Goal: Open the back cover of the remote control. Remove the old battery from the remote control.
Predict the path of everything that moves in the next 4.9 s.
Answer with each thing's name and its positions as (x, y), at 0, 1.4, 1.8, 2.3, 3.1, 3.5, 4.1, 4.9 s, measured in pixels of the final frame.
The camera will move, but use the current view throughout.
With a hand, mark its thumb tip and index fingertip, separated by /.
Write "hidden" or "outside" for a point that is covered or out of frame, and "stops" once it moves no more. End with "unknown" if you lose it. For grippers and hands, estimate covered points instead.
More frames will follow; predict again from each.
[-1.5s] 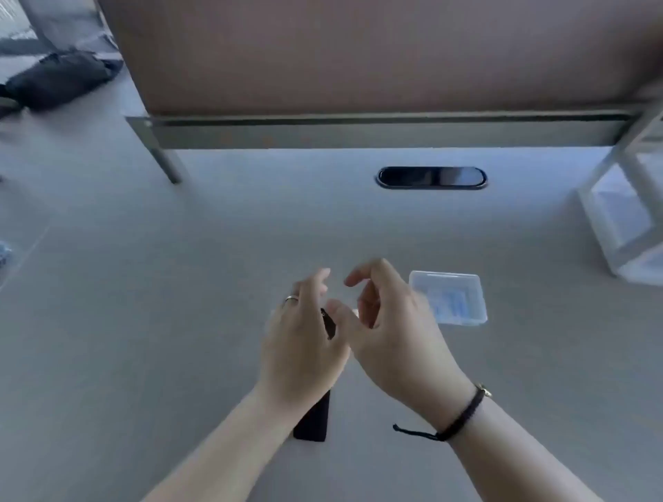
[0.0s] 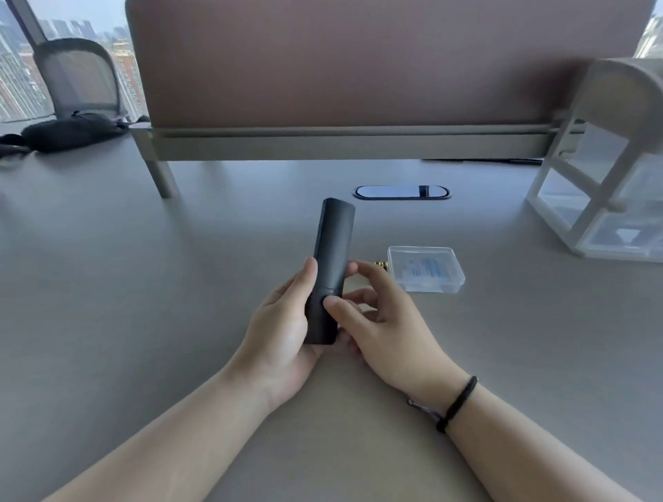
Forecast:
black remote control: (329, 269) (325, 291) (328, 288) (316, 273) (301, 271) (265, 262) (274, 259) (302, 287)
black battery cover: (323, 317) (336, 326) (338, 325) (332, 306) (323, 305) (334, 321) (324, 312) hidden
purple and silver battery: hidden hidden hidden hidden hidden (289, 290) (289, 289) (314, 315)
purple and silver battery: hidden hidden hidden hidden hidden (280, 294) (277, 291) (304, 315)
left hand: (316, 259)/(359, 274) (341, 287)/(348, 300) (344, 289)/(351, 290) (316, 261)/(355, 279) (298, 255)/(330, 249) (263, 246)/(294, 249) (269, 241)/(313, 247) (295, 251)/(332, 283)
right hand: (329, 299)/(335, 273) (345, 292)/(325, 303) (347, 295)/(323, 296) (321, 314)/(346, 281) (323, 321)/(339, 288) (343, 315)/(343, 301) (329, 322)/(319, 314) (321, 332)/(318, 316)

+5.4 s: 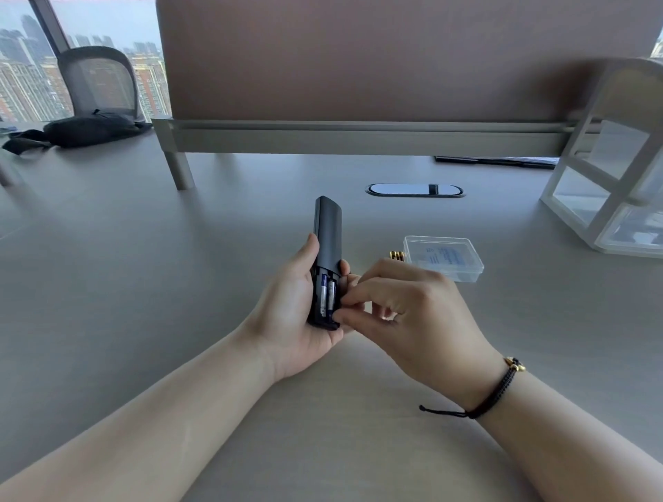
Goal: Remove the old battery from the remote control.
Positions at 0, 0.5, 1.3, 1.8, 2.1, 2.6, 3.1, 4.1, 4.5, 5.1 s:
black remote control: (327, 262) (331, 266) (329, 267) (333, 266) (328, 263) (320, 248) (311, 247) (339, 256) (347, 260) (338, 257)
purple and silver battery: (331, 295) (333, 298) (331, 298) (335, 296) (339, 295) (360, 289) (366, 340) stops
purple and silver battery: (323, 295) (325, 298) (323, 298) (326, 298) (326, 293) (314, 289) (307, 288) (330, 301) (333, 312) (337, 299)
left hand: (318, 233)/(348, 266) (328, 234)/(356, 267) (322, 238)/(351, 269) (328, 237)/(357, 274) (319, 236)/(349, 268) (315, 226)/(341, 258) (305, 224)/(338, 256) (334, 232)/(352, 277) (340, 235)/(367, 268) (332, 232)/(358, 271)
right hand: (341, 309)/(342, 307) (343, 308)/(343, 313) (341, 313)/(343, 321) (350, 320)/(340, 318) (364, 308)/(340, 302) (371, 285)/(370, 287) (360, 302)/(358, 307) (330, 318)/(334, 288) (338, 296)/(340, 296) (334, 307)/(344, 293)

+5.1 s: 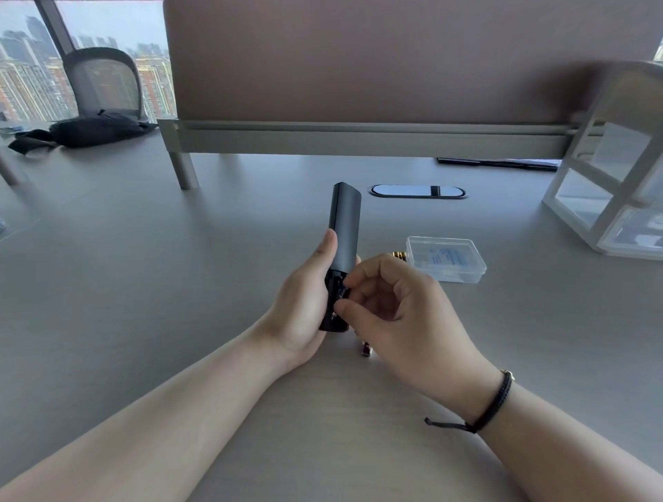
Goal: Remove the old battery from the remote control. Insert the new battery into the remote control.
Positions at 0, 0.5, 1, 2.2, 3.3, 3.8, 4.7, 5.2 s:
black remote control: (342, 257) (346, 254) (335, 248) (325, 246) (313, 244) (314, 243) (318, 245) (325, 246)
purple and silver battery: (341, 298) (359, 295) (397, 297) (387, 323) (373, 329) stops
black and gold battery: (397, 255) (397, 255) (397, 255) (397, 255) (397, 255) (389, 263) (378, 250) (373, 261)
left hand: (337, 231)/(362, 270) (340, 230)/(363, 277) (328, 225)/(356, 259) (313, 220)/(343, 255) (298, 217)/(332, 244) (298, 216)/(332, 242) (304, 217)/(342, 247) (314, 218)/(352, 250)
right hand: (338, 306)/(348, 291) (346, 306)/(355, 290) (384, 278)/(392, 282) (351, 347)/(364, 311) (381, 286)/(392, 264) (384, 275)/(394, 269) (384, 264)/(371, 240) (368, 267)/(376, 256)

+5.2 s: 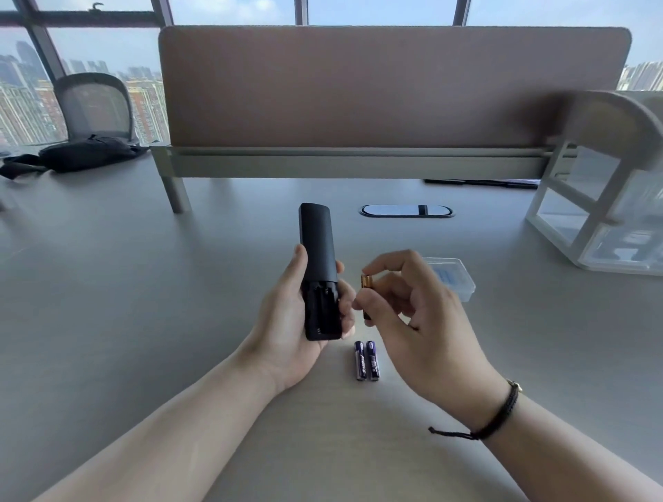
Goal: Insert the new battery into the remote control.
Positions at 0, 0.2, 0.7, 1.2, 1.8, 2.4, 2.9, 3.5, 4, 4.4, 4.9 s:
black remote control: (319, 271) (325, 273) (334, 276) (328, 271) (328, 274) (320, 266) (320, 258) (319, 264) (303, 265) (304, 262) (309, 261)
black and gold battery: (367, 295) (353, 304) (344, 310) (326, 311) (328, 309) (326, 301) (333, 297) (336, 299) (325, 292) stops
black and gold battery: (395, 282) (395, 282) (395, 282) (395, 282) (395, 282) (395, 282) (395, 282) (395, 282) (395, 282) (394, 281) (389, 305)
left hand: (308, 244)/(345, 274) (314, 246)/(350, 279) (322, 248)/(359, 287) (314, 247)/(356, 287) (313, 244)/(365, 281) (335, 265)/(353, 276) (334, 254)/(361, 271) (344, 272)/(362, 269) (337, 273)/(338, 260) (344, 286)/(341, 261) (341, 282)/(346, 259)
right hand: (362, 292)/(369, 281) (354, 298)/(369, 295) (340, 307)/(357, 303) (317, 340)/(320, 285) (322, 345)/(328, 288) (329, 330)/(329, 302) (344, 321)/(344, 314) (346, 320)/(344, 312) (374, 296)/(382, 290) (371, 300)/(392, 289) (378, 300)/(396, 309)

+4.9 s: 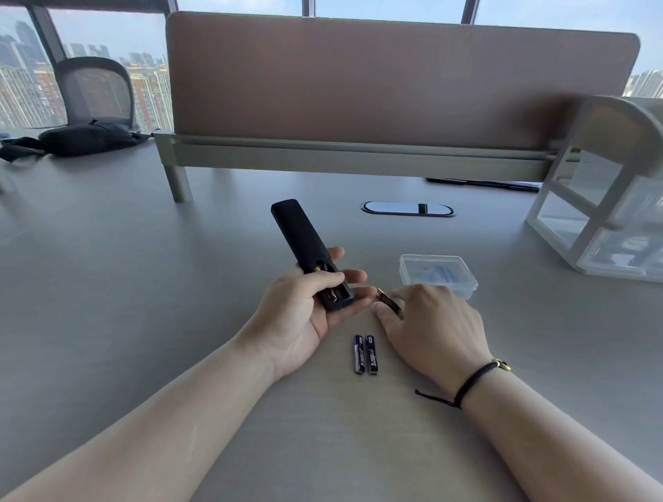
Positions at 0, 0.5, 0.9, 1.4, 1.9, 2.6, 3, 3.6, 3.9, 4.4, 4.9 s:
black remote control: (312, 255) (318, 256) (325, 258) (330, 263) (329, 263) (327, 258) (324, 259) (329, 262) (334, 261) (338, 259) (300, 254)
black and gold battery: (326, 285) (322, 289) (320, 294) (326, 295) (325, 294) (336, 300) (336, 292) (335, 298) (334, 303) (336, 306) (307, 278)
black and gold battery: (388, 301) (382, 283) (376, 286) (361, 289) (339, 293) (356, 284) (347, 290) (343, 299) (343, 303) (345, 303) (321, 282)
left hand: (343, 276)/(348, 254) (326, 252)/(356, 257) (328, 245)/(361, 263) (331, 250)/(360, 269) (326, 247)/(362, 267) (344, 254)/(360, 257) (343, 263)/(360, 257) (347, 263)/(359, 270) (349, 265)/(361, 280) (359, 271)/(367, 278) (339, 263)/(333, 251)
right hand: (378, 296)/(395, 305) (383, 282)/(382, 284) (377, 287)/(360, 272) (356, 292)/(368, 284) (341, 314)/(340, 310) (363, 301)/(357, 287) (350, 310)/(349, 305) (342, 317)/(345, 309) (340, 322)/(383, 321) (344, 312)/(389, 320) (370, 288)/(359, 284)

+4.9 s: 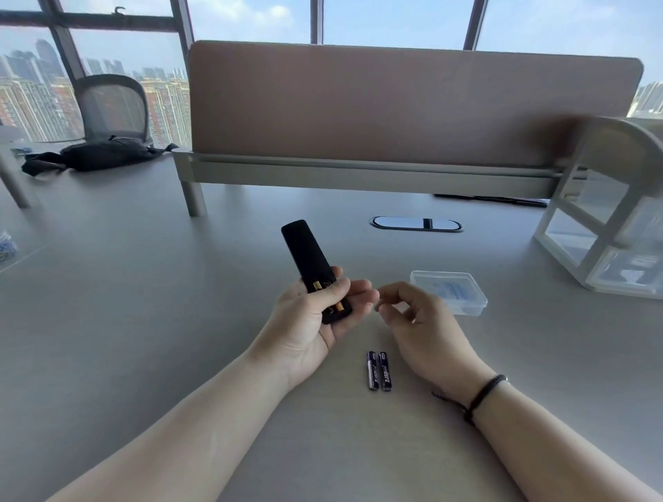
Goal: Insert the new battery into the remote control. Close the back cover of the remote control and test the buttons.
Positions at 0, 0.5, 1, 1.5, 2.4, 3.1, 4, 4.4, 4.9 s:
black remote control: (316, 271) (331, 273) (333, 270) (332, 273) (353, 283) (350, 277) (357, 279) (351, 295) (360, 314)
black battery cover: hidden hidden (396, 323) (402, 292) (360, 328) (351, 320) (350, 321) hidden hidden
black and gold battery: (322, 295) (337, 303) (342, 309) (335, 308) hidden hidden hidden hidden hidden
black and gold battery: (336, 299) (347, 305) (351, 308) (345, 308) hidden hidden hidden hidden hidden
left hand: (354, 281)/(347, 268) (365, 290)/(363, 279) (353, 274)/(371, 274) (330, 254)/(367, 276) (377, 307)/(398, 289) (338, 260)/(382, 296) (354, 269)/(377, 297) (368, 296)/(372, 286) (376, 292)/(388, 300)
right hand: (383, 305)/(372, 300) (376, 318)/(371, 323) (368, 329)/(375, 331) (392, 304)/(410, 288) (364, 349)/(358, 324) (355, 346)/(355, 324) (350, 346)/(367, 332) (376, 306)/(379, 298) (376, 305)/(372, 265)

